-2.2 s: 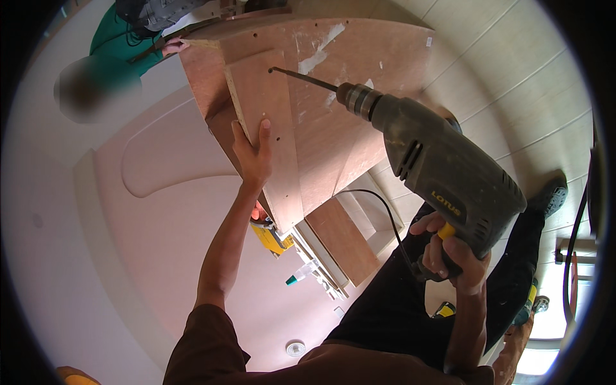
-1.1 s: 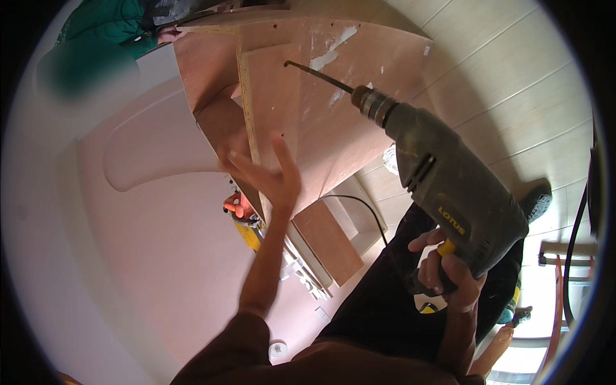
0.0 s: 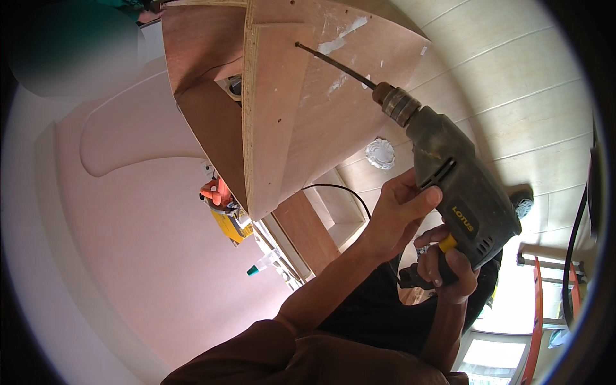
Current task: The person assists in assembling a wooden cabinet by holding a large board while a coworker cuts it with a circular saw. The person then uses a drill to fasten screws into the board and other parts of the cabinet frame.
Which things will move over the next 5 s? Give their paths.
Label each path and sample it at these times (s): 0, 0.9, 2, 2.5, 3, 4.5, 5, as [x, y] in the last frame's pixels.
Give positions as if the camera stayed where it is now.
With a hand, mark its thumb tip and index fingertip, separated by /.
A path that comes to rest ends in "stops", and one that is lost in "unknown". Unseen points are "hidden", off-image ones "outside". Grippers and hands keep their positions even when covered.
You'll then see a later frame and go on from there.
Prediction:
grey Lotus corded drill: [458, 175] [470, 180] [431, 243] [400, 226] [399, 224] [397, 218] [397, 218]
left hand: [430, 186]/[448, 175] [466, 216]/[467, 181] [421, 263]/[428, 239] [384, 245]/[394, 219] [383, 244]/[394, 218] [276, 149]/[260, 141] [308, 184]/[305, 180]
right hand: [456, 255]/[440, 217] [468, 252]/[456, 233] [426, 293]/[421, 274] [393, 274]/[386, 256] [393, 274]/[386, 254] [389, 268]/[382, 254] [389, 269]/[380, 255]

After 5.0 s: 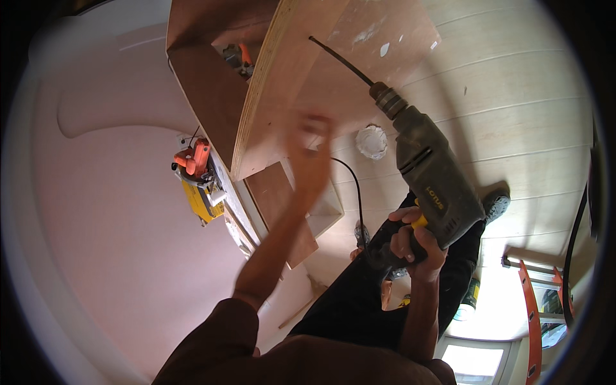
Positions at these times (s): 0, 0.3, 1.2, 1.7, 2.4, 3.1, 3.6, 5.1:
grey Lotus corded drill: [431, 168] [432, 163] [437, 165] [432, 171] [436, 159] [446, 158] stops
left hand: [328, 118]/[324, 116] [441, 171]/[436, 163] [440, 157]/[437, 155] [437, 160]/[432, 159] [439, 150]/[434, 148] [450, 154]/[446, 149] [450, 157]/[444, 154] [448, 156]/[442, 150]
right hand: [421, 232]/[407, 216] [421, 228]/[408, 213] [430, 226]/[414, 219] [423, 233]/[408, 223] [429, 213]/[414, 219] [437, 221]/[425, 214] [436, 226]/[421, 217] [432, 226]/[424, 206]

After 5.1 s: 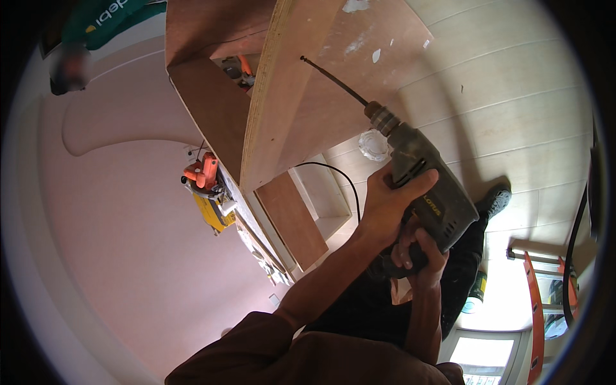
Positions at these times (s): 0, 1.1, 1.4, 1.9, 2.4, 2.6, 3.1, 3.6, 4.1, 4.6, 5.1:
grey Lotus corded drill: [429, 175] [433, 172] [433, 172] [434, 173] [439, 221] [427, 232] [422, 267] [396, 278] [396, 233] [389, 187] [379, 190]
left hand: [431, 172]/[428, 164] [440, 164]/[435, 163] [438, 164]/[432, 162] [440, 165]/[433, 163] [444, 232]/[440, 225] [429, 248]/[429, 246] [263, 157]/[244, 144] [249, 151]/[259, 145] [247, 154]/[247, 146] [256, 156]/[243, 143] [259, 157]/[250, 145]
right hand: [421, 234]/[415, 214] [440, 220]/[421, 224] [437, 221]/[425, 229] [437, 222]/[420, 214] [429, 264]/[418, 256] [416, 262]/[412, 255] [398, 293]/[402, 280] [379, 305]/[385, 291] [384, 266]/[384, 249] [386, 211]/[384, 207] [379, 209]/[378, 203]

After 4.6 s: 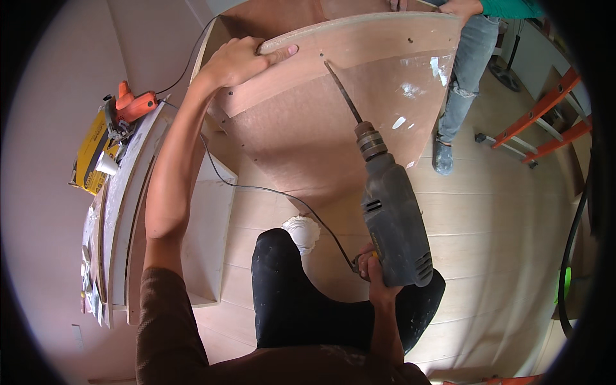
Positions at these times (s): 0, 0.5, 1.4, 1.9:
grey Lotus corded drill: [394, 214] [386, 209] [421, 191] [425, 188]
left hand: [293, 52]/[264, 57] [298, 55]/[264, 66] [282, 42]/[284, 55] [281, 43]/[280, 60]
right hand: [368, 258]/[367, 249] [362, 248]/[367, 236] [397, 251]/[394, 240] [403, 251]/[401, 243]

